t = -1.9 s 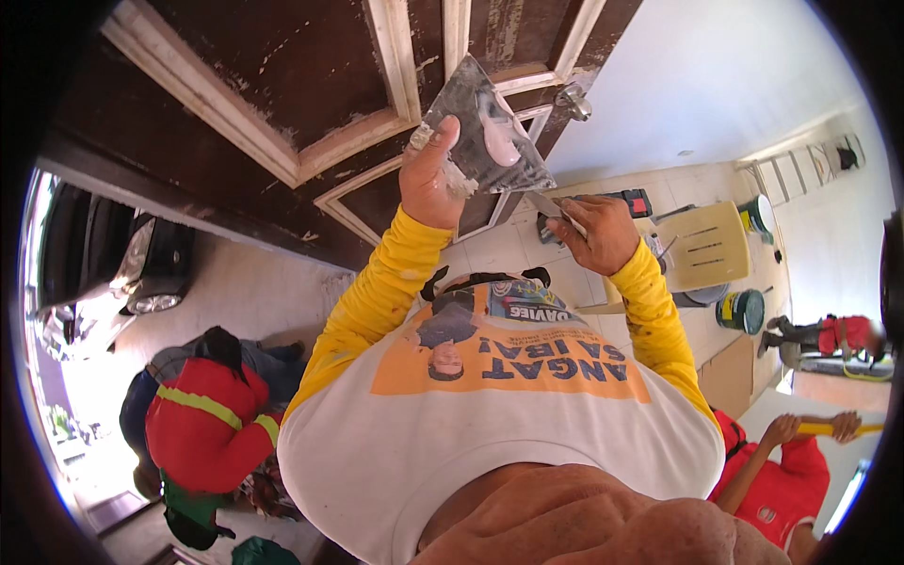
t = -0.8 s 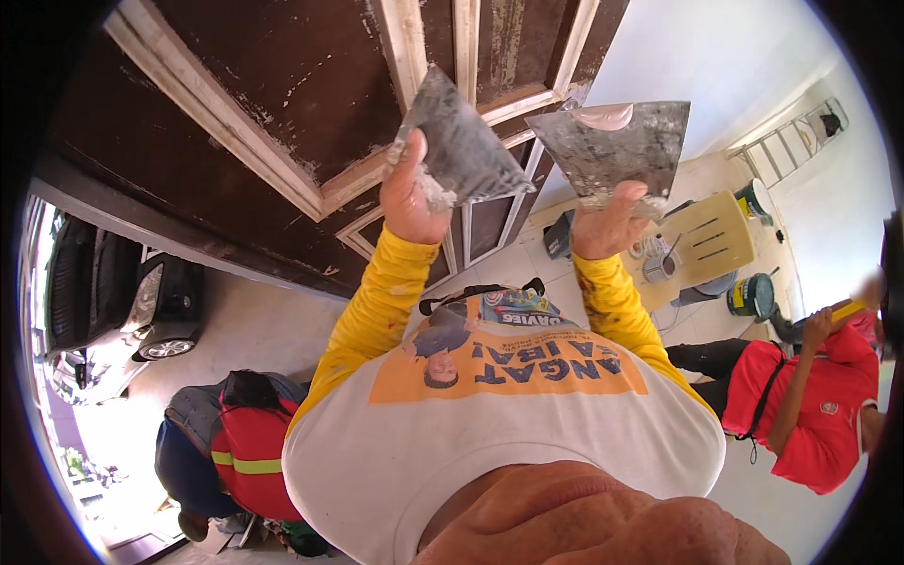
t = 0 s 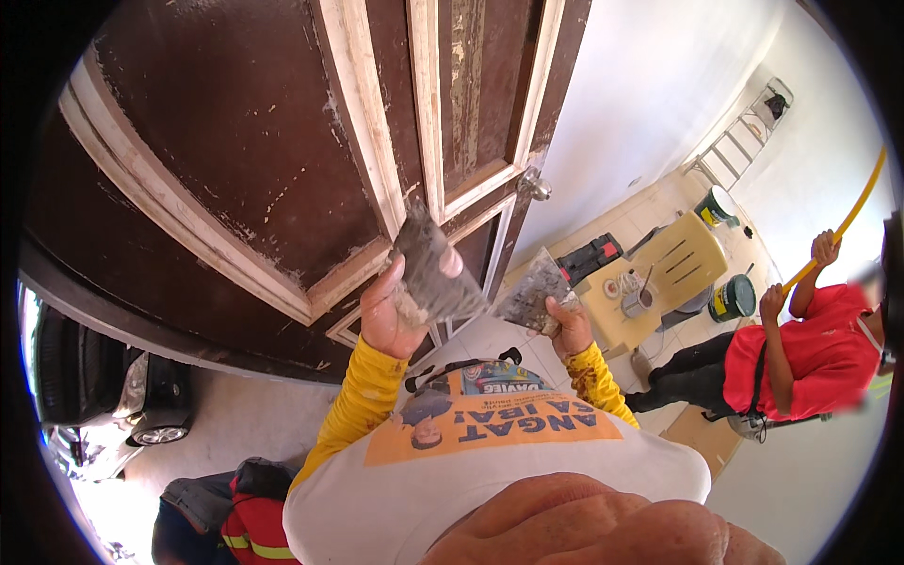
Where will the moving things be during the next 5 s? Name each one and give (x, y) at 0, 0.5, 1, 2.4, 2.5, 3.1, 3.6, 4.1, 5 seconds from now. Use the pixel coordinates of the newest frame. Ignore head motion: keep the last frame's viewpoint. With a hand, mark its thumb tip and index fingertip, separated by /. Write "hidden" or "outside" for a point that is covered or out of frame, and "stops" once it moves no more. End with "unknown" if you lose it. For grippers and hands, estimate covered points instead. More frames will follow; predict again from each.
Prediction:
metal putty scraper with crusted grip: (431, 275) (437, 256) (451, 242) (424, 229) (424, 231) (433, 250) (495, 202) (555, 197) (431, 188)
wide metal putty scraper: (534, 294) (555, 269) (542, 271) (516, 209) (517, 207) (538, 207) (594, 210) (566, 178) (582, 144)
left hand: (396, 258)/(423, 235) (431, 277)/(425, 246) (441, 245)/(443, 225) (404, 246)/(410, 226) (408, 251)/(412, 228) (411, 231)/(425, 212) (481, 223)/(475, 198) (564, 237)/(564, 208) (421, 213)/(405, 207)
right hand: (551, 298)/(543, 286) (572, 277)/(563, 260) (567, 282)/(546, 261) (552, 226)/(526, 200) (547, 226)/(525, 195) (525, 216)/(532, 200) (612, 224)/(601, 226) (596, 179)/(587, 181) (602, 157)/(584, 156)

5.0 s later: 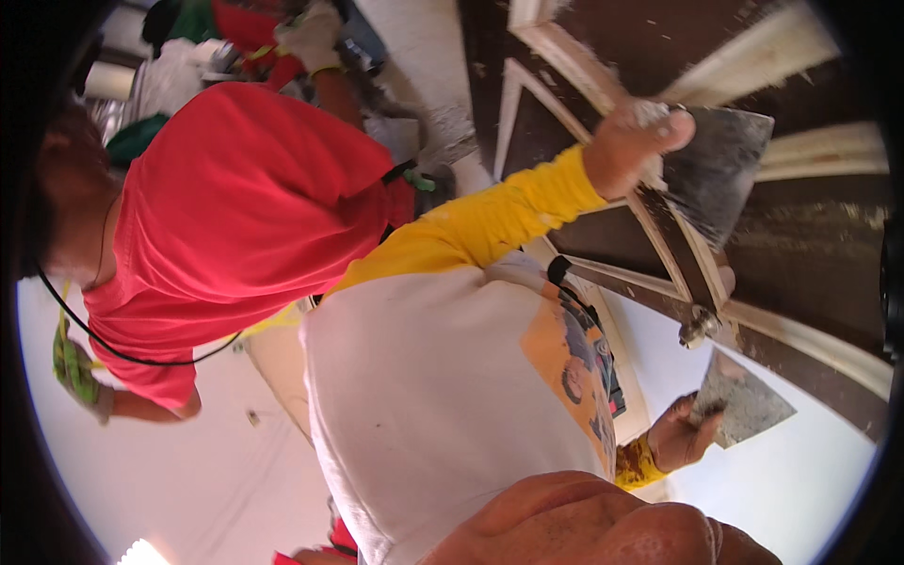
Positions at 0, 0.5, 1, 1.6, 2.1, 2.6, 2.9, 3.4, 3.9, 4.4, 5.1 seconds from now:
metal putty scraper with crusted grip: (709, 167) (650, 134) (636, 111) (634, 114) (637, 121) (636, 127) (637, 125) (632, 136) (665, 297) (691, 285) (712, 314)
wide metal putty scraper: (739, 400) (673, 286) (691, 259) (673, 264) (694, 258) (679, 256) (672, 270) (693, 259) (700, 378) (640, 386) (694, 441)
left hand: (675, 149)/(681, 131) (632, 44)/(659, 103) (636, 36)/(649, 88) (632, 38)/(646, 91) (634, 47)/(649, 100) (636, 52)/(649, 103) (636, 54)/(649, 105) (630, 60)/(648, 115) (692, 255)/(695, 290) (707, 243)/(719, 263) (718, 278)/(731, 295)
right hand: (719, 423)/(725, 399) (660, 335)/(702, 304) (673, 300)/(710, 276) (654, 313)/(692, 282) (677, 301)/(711, 276) (651, 312)/(697, 278) (656, 326)/(700, 290) (676, 305)/(707, 279) (660, 415)/(695, 409) (632, 406)/(651, 396) (666, 427)/(682, 429)

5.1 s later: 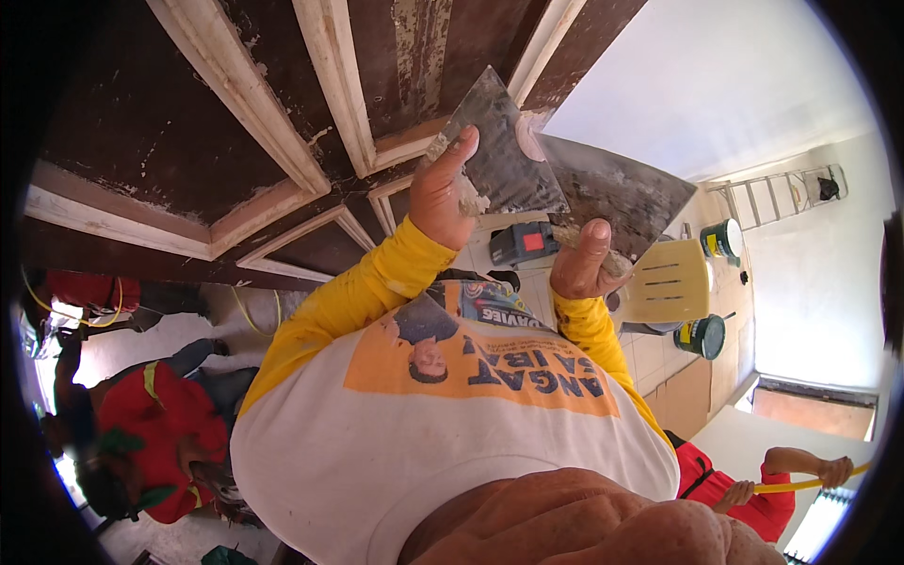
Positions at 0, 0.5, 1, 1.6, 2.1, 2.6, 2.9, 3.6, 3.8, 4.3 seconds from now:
metal putty scraper with crusted grip: (494, 153) (502, 159) (486, 182) (487, 175) (477, 129) (492, 190) (438, 229) stops
wide metal putty scraper: (614, 195) (656, 169) (593, 184) (647, 182) (587, 177) (602, 161) (450, 169) (440, 148) (440, 147) (431, 159)
left hand: (461, 140)/(482, 126) (484, 164)/(502, 126) (493, 173)/(508, 142) (477, 212)/(488, 185) (462, 160)/(452, 117) (475, 199)/(486, 172) (455, 227)/(458, 215) (451, 234)/(454, 225) (451, 235)/(453, 226) (453, 238)/(444, 236)
right hand: (590, 223)/(598, 205) (657, 192)/(660, 176) (617, 195)/(606, 179) (673, 208)/(671, 179) (597, 199)/(593, 183) (623, 190)/(606, 169) (493, 203)/(479, 155) (477, 180)/(460, 137) (472, 181)/(461, 139) (454, 201)/(449, 149)

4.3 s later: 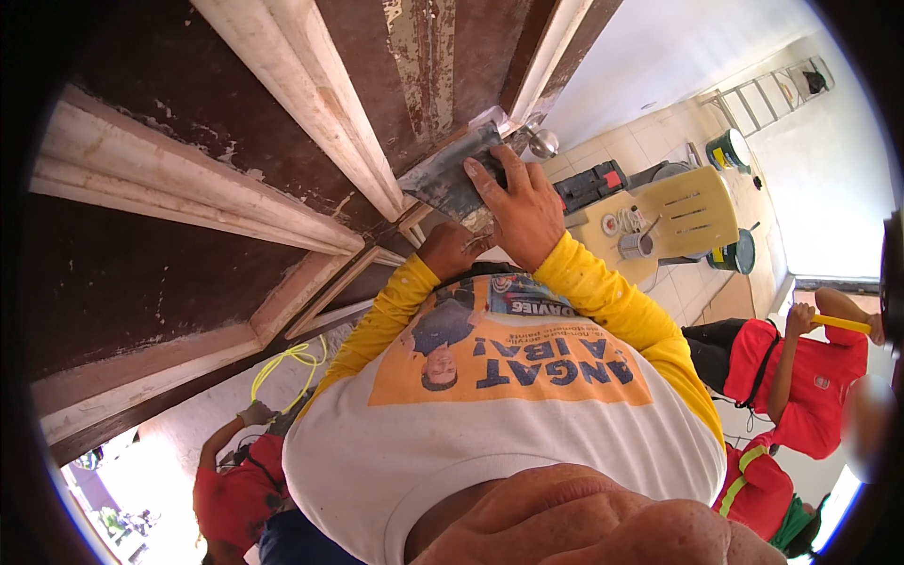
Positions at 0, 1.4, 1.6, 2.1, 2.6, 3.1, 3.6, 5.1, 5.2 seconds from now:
metal putty scraper with crusted grip: (477, 237) (463, 228) (481, 196) (514, 187) (532, 196) (481, 226) (463, 232) (452, 255) (441, 266)
wide metal putty scraper: (455, 177) (473, 174) (526, 221) (578, 249) (633, 157) (561, 176) (526, 131) (546, 167) (519, 146)
left hand: (494, 242)/(482, 239) (478, 230)/(474, 220) (486, 228)/(492, 204) (496, 163)/(529, 162) (506, 223)/(513, 167) (462, 240)/(468, 203) (438, 243)/(445, 216) (411, 242)/(435, 219) (404, 257)/(424, 232)
right hand: (491, 212)/(472, 163) (524, 191)/(494, 158) (559, 233)/(536, 197) (599, 251)/(577, 226) (652, 190)/(638, 178) (583, 186)/(582, 163) (538, 141)/(537, 123) (566, 205)/(557, 182) (543, 179)/(531, 154)

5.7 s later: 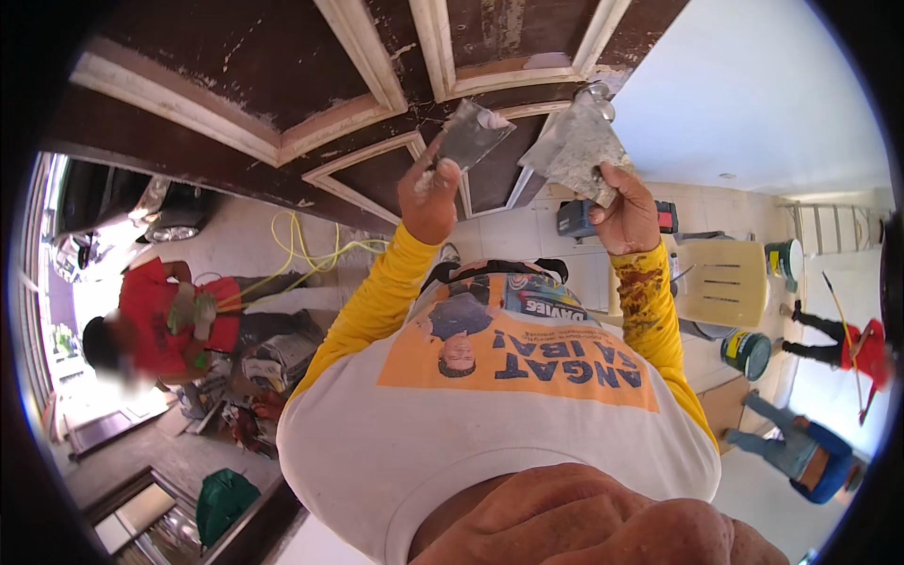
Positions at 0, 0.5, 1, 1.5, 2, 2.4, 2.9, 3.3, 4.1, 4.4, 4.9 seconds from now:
metal putty scraper with crusted grip: (470, 137) (514, 173) (483, 180) (475, 186) (477, 194) (478, 189) (471, 189) (496, 165) (480, 108) (505, 145) (527, 123)
wide metal putty scraper: (576, 148) (594, 139) (531, 89) (520, 84) (531, 124) (533, 84) (528, 80) (583, 150) (589, 169) (556, 158) (623, 157)
left hand: (448, 167)/(447, 143) (486, 187)/(509, 176) (478, 188)/(494, 175) (474, 192)/(489, 182) (481, 202)/(495, 193) (485, 196)/(499, 187) (478, 195)/(491, 185) (485, 168)/(500, 157) (478, 125)/(494, 95) (487, 172)/(504, 148) (495, 111)/(509, 96)
right hand: (613, 166)/(596, 149) (622, 158)/(606, 138) (552, 125)/(534, 89) (540, 115)/(522, 83) (555, 155)/(540, 120) (562, 121)/(541, 84) (552, 111)/(536, 77) (584, 183)/(576, 140) (621, 172)/(605, 158) (582, 158)/(569, 149) (598, 187)/(598, 172)

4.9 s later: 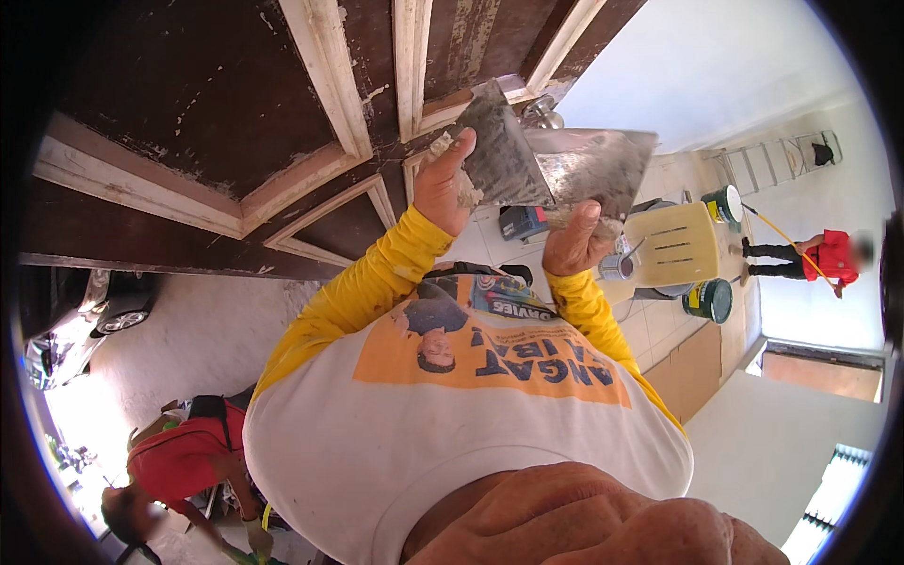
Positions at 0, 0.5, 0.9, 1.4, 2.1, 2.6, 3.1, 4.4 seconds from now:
metal putty scraper with crusted grip: (494, 153) (471, 148) (487, 179) (446, 208) (435, 205) (426, 214) (421, 218) (473, 137)
wide metal putty scraper: (593, 172) (569, 200) (534, 207) (514, 113) (517, 130) (527, 96) (494, 92) (609, 178)
left hand: (464, 146)/(471, 127) (452, 171)/(458, 143) (471, 204)/(491, 182) (441, 217)/(449, 196) (433, 214)/(441, 195) (437, 216)/(446, 204) (426, 223)/(436, 212) (441, 156)/(460, 137)
right hand: (577, 205)/(571, 190) (589, 206)/(582, 200) (555, 197)/(545, 193) (539, 143)/(513, 114) (531, 167)/(503, 133) (547, 127)/(537, 104) (497, 110)/(508, 101) (628, 202)/(615, 181)

